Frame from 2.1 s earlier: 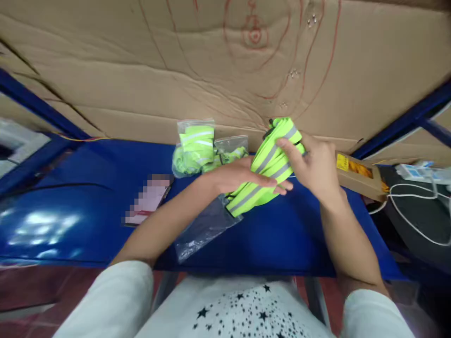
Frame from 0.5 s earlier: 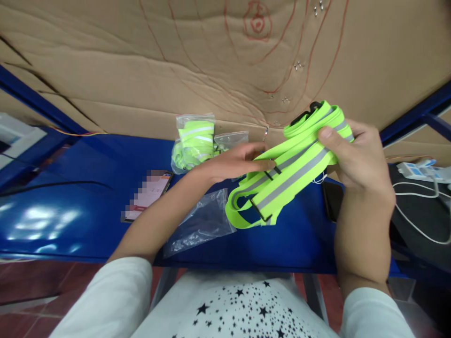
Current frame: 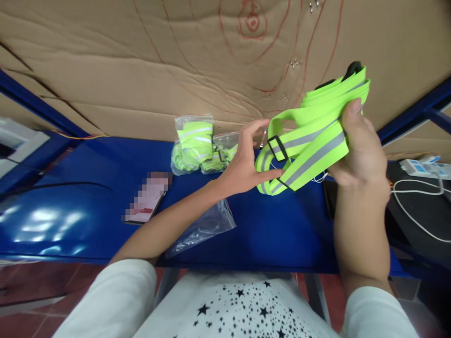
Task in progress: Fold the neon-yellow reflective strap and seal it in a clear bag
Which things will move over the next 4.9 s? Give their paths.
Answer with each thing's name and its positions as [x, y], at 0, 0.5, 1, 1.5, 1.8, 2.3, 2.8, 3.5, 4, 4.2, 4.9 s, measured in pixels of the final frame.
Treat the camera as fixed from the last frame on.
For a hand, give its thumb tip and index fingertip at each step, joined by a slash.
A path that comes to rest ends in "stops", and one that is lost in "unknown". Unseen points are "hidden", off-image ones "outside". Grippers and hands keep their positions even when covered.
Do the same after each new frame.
neon-yellow reflective strap: [314, 133] [331, 135] [335, 125] [283, 164] [286, 163] [275, 169] [268, 160] [282, 156] [265, 161] [266, 163] [277, 137]
left hand: [286, 174]/[271, 125] [273, 190]/[281, 164] [263, 179]/[264, 157] [294, 194]/[290, 173] [293, 203]/[289, 191] [281, 194]/[278, 175] [284, 185]/[276, 172] [285, 186]/[280, 176] [276, 181]/[278, 162] [277, 179]/[279, 159] [271, 158]/[270, 153]
right hand: [346, 98]/[310, 103] [391, 75]/[341, 76] [384, 90]/[363, 99] [275, 160]/[269, 133] [286, 139]/[283, 141] [275, 146]/[277, 150] [259, 171]/[260, 132] [307, 120]/[295, 136] [273, 132]/[266, 134] [285, 133]/[274, 132] [269, 148]/[288, 95]

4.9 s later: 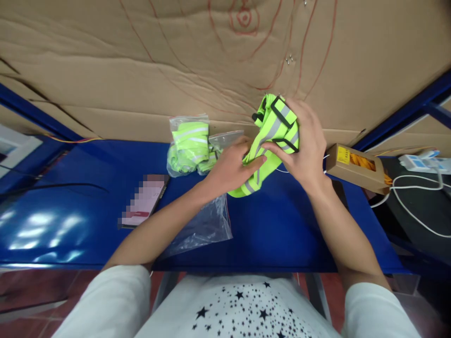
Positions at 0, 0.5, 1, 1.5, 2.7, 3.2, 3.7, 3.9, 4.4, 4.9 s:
neon-yellow reflective strap: [273, 136] [268, 155] [271, 158] [275, 156] [270, 146] [258, 152] [248, 147] [268, 164] [271, 197] [271, 198]
left hand: [268, 158]/[266, 153] [284, 188]/[285, 173] [277, 192]/[275, 181] [279, 190]/[277, 176] [275, 177]/[265, 171] [265, 172]/[258, 130] [254, 129]/[242, 129] [278, 148]/[270, 147] [276, 193]/[263, 187] [245, 233]/[244, 179]
right hand: [265, 148]/[282, 93] [252, 164]/[262, 114] [270, 140]/[277, 146] [277, 128]/[280, 125] [272, 139]/[267, 145] [264, 126]/[241, 144] [256, 156]/[257, 120] [251, 185]/[267, 142] [269, 197]/[268, 178] [267, 195]/[269, 182]

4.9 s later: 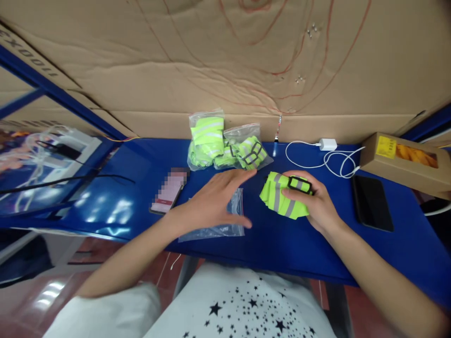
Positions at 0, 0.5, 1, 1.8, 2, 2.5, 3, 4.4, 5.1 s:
neon-yellow reflective strap: [285, 195] [275, 200] [271, 202] [287, 226] [275, 227] [273, 229] [281, 217] [278, 216] [270, 201]
clear zip bag: [217, 222] [227, 199] [233, 199] [234, 206] [234, 204] [245, 192] [243, 190] [238, 199] [228, 194]
left hand: [255, 230]/[256, 174] [260, 216]/[262, 176] [262, 226]/[264, 182] [249, 195]/[256, 197] [250, 197]/[251, 203] [247, 198]/[258, 193] [253, 223]/[265, 179] [254, 233]/[264, 180] [261, 221]/[259, 173]
right hand: [280, 192]/[283, 177] [271, 199]/[270, 187] [268, 200]/[267, 188] [286, 227]/[272, 211] [273, 232]/[258, 220] [268, 227]/[257, 215] [275, 215]/[265, 201] [282, 210]/[273, 198] [267, 202]/[269, 188]

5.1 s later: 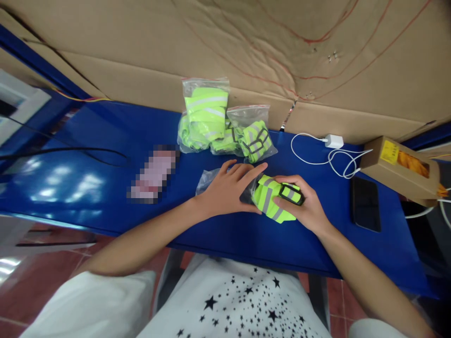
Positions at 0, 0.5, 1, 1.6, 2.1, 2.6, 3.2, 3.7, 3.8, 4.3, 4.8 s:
neon-yellow reflective strap: [276, 198] [274, 205] [273, 205] [260, 219] [262, 214] [259, 206] [254, 213] [248, 217] [246, 216] [251, 208] [252, 208]
clear zip bag: [229, 186] [229, 192] [232, 195] [235, 200] [233, 196] [238, 197] [251, 211] [252, 209] [250, 208] [253, 201] [254, 200]
left hand: [262, 217]/[266, 166] [266, 227]/[267, 181] [268, 229]/[270, 177] [256, 206]/[267, 199] [261, 215]/[270, 199] [272, 218]/[277, 191] [273, 251]/[283, 199] [263, 191]/[266, 188] [261, 186]/[265, 187] [254, 170]/[265, 178] [254, 168]/[263, 175]
right hand: [273, 199]/[276, 183] [270, 196]/[270, 191] [267, 197]/[270, 188] [258, 236]/[245, 240] [266, 228]/[264, 219] [273, 221]/[270, 206] [275, 230]/[268, 224] [280, 211]/[283, 194] [280, 206]/[281, 195] [283, 189]/[283, 188] [286, 187]/[290, 191]

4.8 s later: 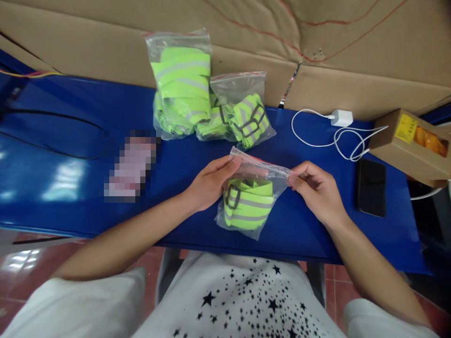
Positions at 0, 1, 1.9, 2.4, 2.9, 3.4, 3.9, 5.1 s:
neon-yellow reflective strap: [248, 203] [255, 215] [262, 229] [262, 228] [260, 229] [260, 234] [261, 237] [272, 169]
clear zip bag: [250, 193] [257, 205] [262, 220] [262, 219] [261, 221] [260, 227] [261, 230] [271, 157]
left hand: [248, 157]/[260, 164] [254, 175]/[271, 170] [267, 211]/[277, 178] [260, 185]/[257, 188] [263, 188]/[262, 186] [264, 192]/[264, 190] [265, 190]/[266, 190] [252, 164]/[257, 146]
right hand: [287, 176]/[291, 181] [281, 185]/[285, 188] [277, 194]/[280, 197] [273, 193]/[273, 191] [274, 194]/[272, 192] [269, 195]/[270, 193] [272, 194]/[272, 190] [278, 186]/[280, 165]

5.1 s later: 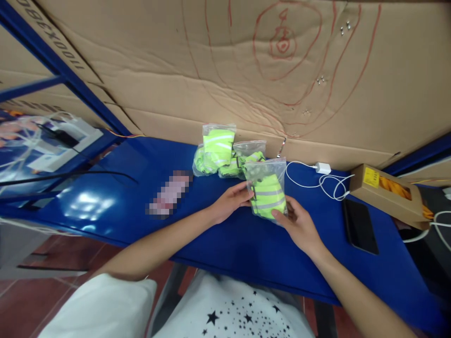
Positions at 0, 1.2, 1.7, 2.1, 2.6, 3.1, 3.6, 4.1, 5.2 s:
neon-yellow reflective strap: [268, 196] [288, 170] [284, 175] stops
clear zip bag: [268, 189] [287, 168] [285, 177] stops
clear zip bag: [252, 153] [255, 163] [259, 170] [259, 168] [262, 169] [254, 155] [265, 132] [306, 128] [276, 116]
neon-yellow reflective strap: [253, 158] [255, 169] [259, 173] [258, 175] [261, 173] [253, 162] [272, 136] [303, 137] [268, 140]
left hand: [256, 193]/[260, 183] [246, 144]/[250, 147] [263, 162]/[262, 163] [266, 166]/[265, 169] [265, 155]/[262, 159] [256, 151]/[259, 143] [252, 129]/[255, 123] [235, 121]/[241, 115] [264, 163]/[257, 116]
right hand: [274, 211]/[276, 196] [276, 180]/[277, 181] [260, 155]/[270, 164] [264, 162]/[270, 164] [270, 155]/[277, 158] [263, 153]/[269, 157] [287, 135]/[287, 133] [316, 103]/[318, 104] [287, 98]/[282, 99]

